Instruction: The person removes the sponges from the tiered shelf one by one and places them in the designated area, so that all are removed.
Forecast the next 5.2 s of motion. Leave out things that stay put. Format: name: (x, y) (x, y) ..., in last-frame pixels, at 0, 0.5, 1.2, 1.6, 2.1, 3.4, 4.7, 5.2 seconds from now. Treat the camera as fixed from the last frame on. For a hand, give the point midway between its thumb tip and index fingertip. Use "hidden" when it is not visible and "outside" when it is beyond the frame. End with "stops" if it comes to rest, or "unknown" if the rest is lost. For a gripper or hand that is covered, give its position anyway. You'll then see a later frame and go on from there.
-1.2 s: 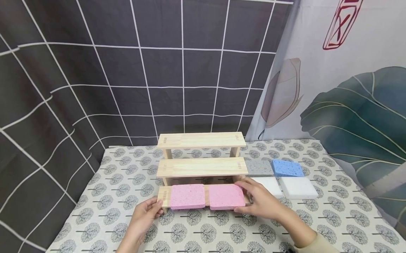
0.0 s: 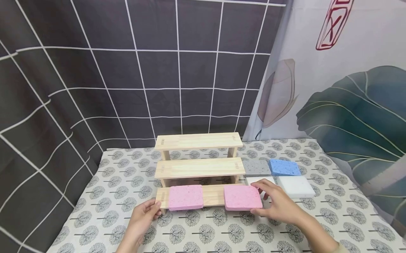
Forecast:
pink sponge: (243, 197) (250, 199) (263, 204) (267, 207) (271, 212) stops
right hand: (252, 200) (260, 203) (274, 207) (279, 209) (280, 213) (265, 194) (242, 185) (233, 185)

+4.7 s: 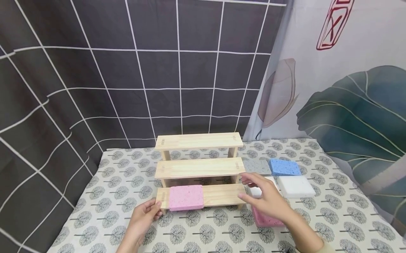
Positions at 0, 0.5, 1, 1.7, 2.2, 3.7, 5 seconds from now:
right hand: (243, 185) (234, 185) (225, 188) (214, 191) (207, 193) (196, 197) (201, 198)

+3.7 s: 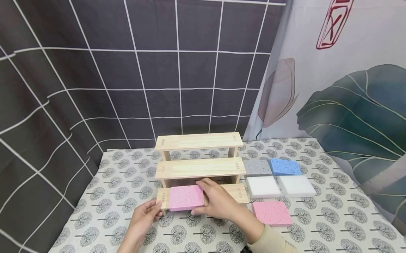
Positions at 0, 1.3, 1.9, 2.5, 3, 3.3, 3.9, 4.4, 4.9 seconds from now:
pink sponge: (187, 197) (191, 196) (201, 194) (214, 194) (220, 195) (224, 196) (229, 196) (234, 197) (238, 197)
right hand: (196, 198) (201, 198) (211, 197) (223, 195) (229, 196) (233, 196) (238, 197) (243, 198) (247, 198)

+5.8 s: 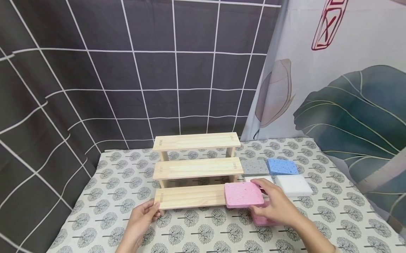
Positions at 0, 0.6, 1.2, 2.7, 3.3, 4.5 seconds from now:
pink sponge: (244, 195) (248, 195) (255, 195) (276, 197) (286, 197) (300, 201)
right hand: (253, 195) (258, 196) (265, 196) (286, 199) (297, 199) (310, 204)

